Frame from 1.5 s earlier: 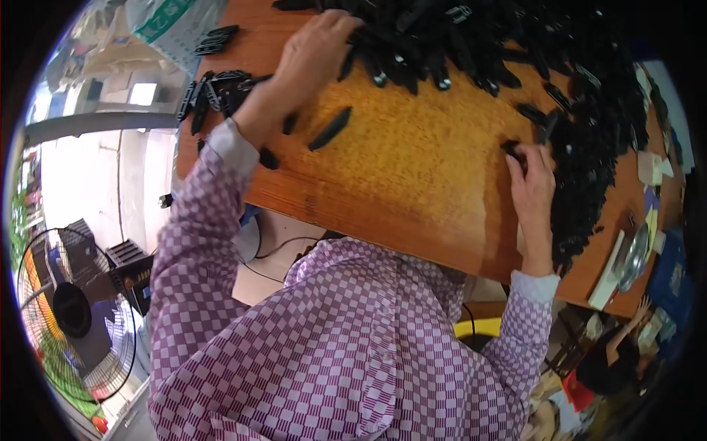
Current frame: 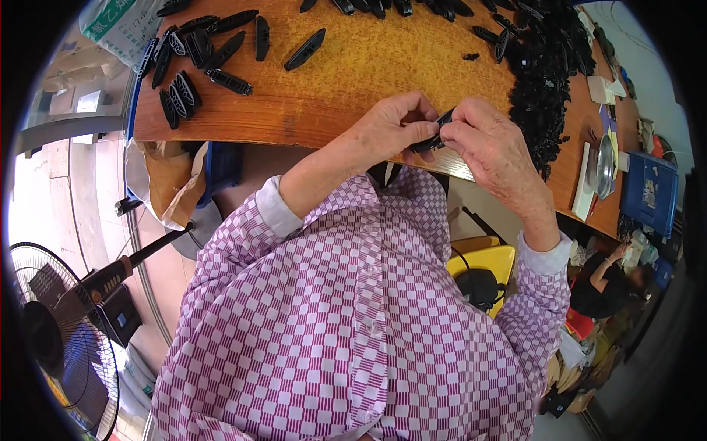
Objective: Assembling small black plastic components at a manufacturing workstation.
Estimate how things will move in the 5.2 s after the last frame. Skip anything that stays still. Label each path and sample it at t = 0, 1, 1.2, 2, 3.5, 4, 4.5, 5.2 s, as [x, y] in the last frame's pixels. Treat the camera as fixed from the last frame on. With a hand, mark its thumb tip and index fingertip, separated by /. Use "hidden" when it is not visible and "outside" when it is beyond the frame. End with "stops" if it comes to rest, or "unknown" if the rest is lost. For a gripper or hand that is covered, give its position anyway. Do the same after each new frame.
black oblong plastic shell: [433, 132] [448, 103] [440, 117] [422, 100] stops
black oblong plastic shell: [486, 35] [486, 35] [486, 35] [503, 54] [482, 83] [492, 95] [449, 90] [449, 90]
black oblong plastic shell: [505, 23] [505, 23] [505, 23] [505, 23] [505, 23] [505, 23] [505, 23] [497, 53]
small black plastic insert: [471, 56] [471, 56] [471, 56] [524, 92] hidden hidden hidden hidden
left hand: [438, 123]/[435, 124] [439, 127]/[458, 89] [419, 136]/[447, 118] [490, 44]/[507, 47] [474, 109]/[477, 72] [476, 123]/[491, 79] [470, 98]/[478, 92] [492, 56]/[488, 48]
right hand: [456, 139]/[456, 131] [450, 118]/[448, 97] [469, 84]/[469, 68] [531, 94]/[525, 91] [489, 100]/[491, 93] [482, 106]/[483, 93] [556, 91]/[559, 83] [547, 89]/[550, 85]

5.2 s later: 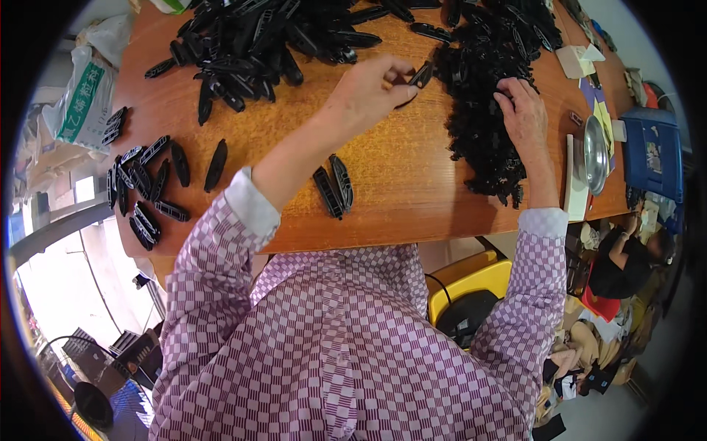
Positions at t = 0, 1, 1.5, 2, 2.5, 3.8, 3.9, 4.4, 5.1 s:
black oblong plastic shell: [415, 83] [396, 131] [400, 136] [406, 151] hidden hidden hidden hidden hidden
black oblong plastic shell: [161, 67] [161, 67] [161, 67] [161, 67] [161, 67] [161, 67] [161, 67] [159, 98] [335, 197]
small black plastic insert: hidden hidden hidden hidden hidden hidden hidden [386, 143] [363, 188]
left hand: [410, 88]/[407, 77] [366, 152]/[376, 125] [376, 157]/[385, 131] [400, 183]/[394, 136] [409, 196]/[426, 177] [116, 111]/[108, 100] [136, 86]/[132, 69] [162, 103]/[156, 97] [331, 186]/[337, 180]
right hand: [500, 93]/[503, 87] [395, 162]/[396, 158] [406, 160]/[406, 161] [402, 170]/[400, 152] [454, 181]/[453, 162] [501, 130]/[499, 126] [481, 125]/[478, 120] [382, 147]/[382, 134] [369, 189]/[368, 185]

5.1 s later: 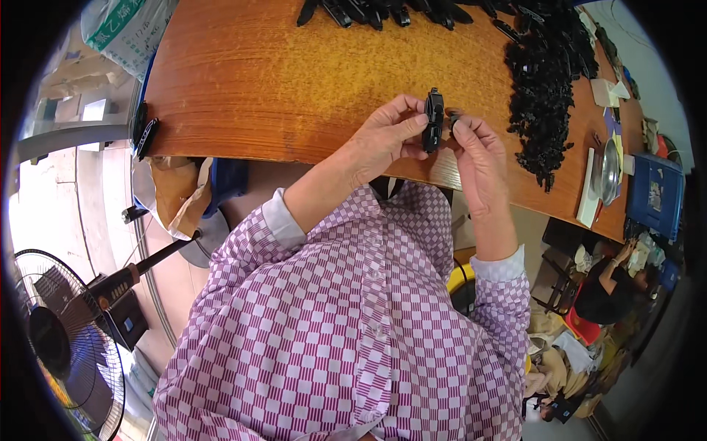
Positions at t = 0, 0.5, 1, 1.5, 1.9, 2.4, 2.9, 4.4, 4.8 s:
black oblong plastic shell: [432, 121] [449, 125] [475, 131] [340, 43] [344, 68] [350, 107] [389, 133] [418, 186] [180, 101]
black oblong plastic shell: [307, 11] [307, 11] [307, 11] [307, 11] [313, 10] [380, 73] [430, 111] [426, 149] [319, 88]
small black plastic insert: hidden hidden hidden hidden [512, 112] [483, 114] [449, 121] hidden hidden
left hand: [425, 114]/[429, 112] [443, 131]/[444, 117] [455, 154]/[470, 112] [357, 45]/[346, 37] [313, 18]/[301, 9] [379, 63]/[377, 65] [425, 103]/[420, 103] [413, 161]/[427, 127] [274, 50]/[278, 34]
right hand: [460, 126]/[458, 123] [455, 131]/[455, 124] [459, 142]/[462, 123] [511, 128]/[519, 120] [513, 122]/[519, 114] [492, 120]/[490, 109] [452, 126]/[452, 115] [436, 158]/[437, 142] [425, 120]/[435, 109]

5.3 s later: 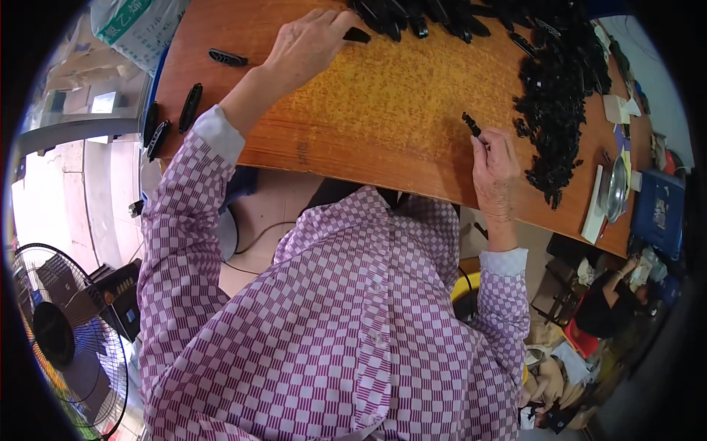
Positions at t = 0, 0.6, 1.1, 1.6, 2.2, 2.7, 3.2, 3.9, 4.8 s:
black oblong plastic shell: hidden [455, 98] [454, 91] [471, 113] [469, 128] [466, 165] [449, 187] [440, 161] [440, 146]
black oblong plastic shell: [353, 34] [335, 37] stops
small black plastic insert: [472, 125] [474, 119] [487, 105] [485, 111] [478, 136] hidden hidden hidden hidden
left hand: [342, 37]/[352, 20] [467, 101]/[458, 91] [466, 111]/[442, 82] [474, 131]/[476, 107] [470, 152]/[463, 108] [462, 186]/[464, 137] [444, 208]/[453, 163] [439, 184]/[445, 131] [438, 174]/[443, 124]
right hand: [478, 137]/[484, 137] [479, 133]/[483, 132] [490, 117]/[497, 116] [482, 126]/[492, 123] [477, 147]/[485, 147] [470, 171]/[479, 152] [446, 195]/[451, 171] [452, 176]/[454, 171] [448, 167]/[453, 160]

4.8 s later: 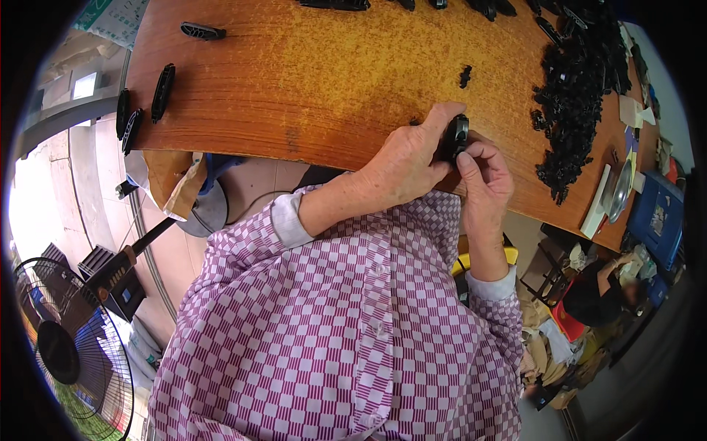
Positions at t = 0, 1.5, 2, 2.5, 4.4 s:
black oblong plastic shell: [454, 139] [421, 170] [307, 86] [215, 38] [215, 38]
black oblong plastic shell: [335, 3] [335, 3] [335, 3] [358, 8] [487, 152]
small black plastic insert: [417, 125] [417, 125] [440, 119] [460, 114] hidden
left hand: [445, 163]/[457, 109] [415, 186]/[435, 143] [287, 23]/[281, 15] [336, 32]/[339, 20] [468, 172]/[483, 122]
right hand: [458, 157]/[464, 150] [412, 179]/[425, 156] [430, 126]/[442, 109] [462, 120]/[465, 107] [479, 158]/[487, 133]

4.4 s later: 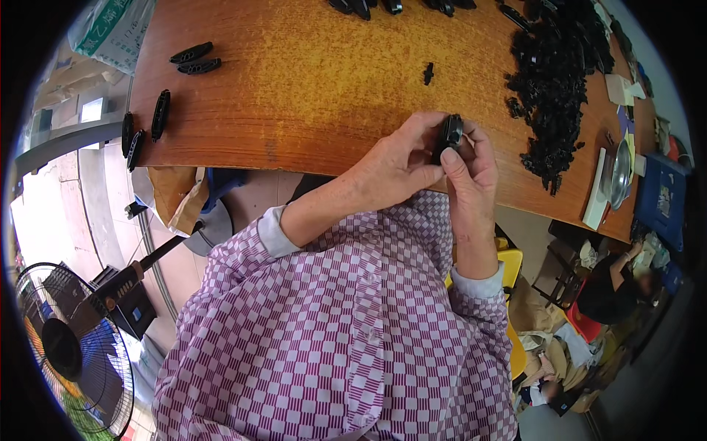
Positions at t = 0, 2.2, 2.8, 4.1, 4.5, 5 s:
black oblong plastic shell: [447, 138] [255, 21] stops
black oblong plastic shell: hidden [438, 127] [431, 136] [398, 100] [368, 96] [216, 24]
small black plastic insert: [428, 73] [446, 143] hidden hidden hidden hidden
small black plastic insert: hidden hidden hidden [511, 114] [505, 111] [494, 112]
left hand: [441, 165]/[450, 114] [431, 118]/[436, 116] [431, 143]/[430, 129] [398, 98]/[412, 70] [367, 92]/[378, 64] [219, 40]/[217, 5]
right hand: [448, 149]/[457, 125] [462, 144]/[463, 138] [442, 146]/[444, 131] [510, 115]/[517, 108] [501, 111]/[507, 102] [494, 115]/[498, 108]

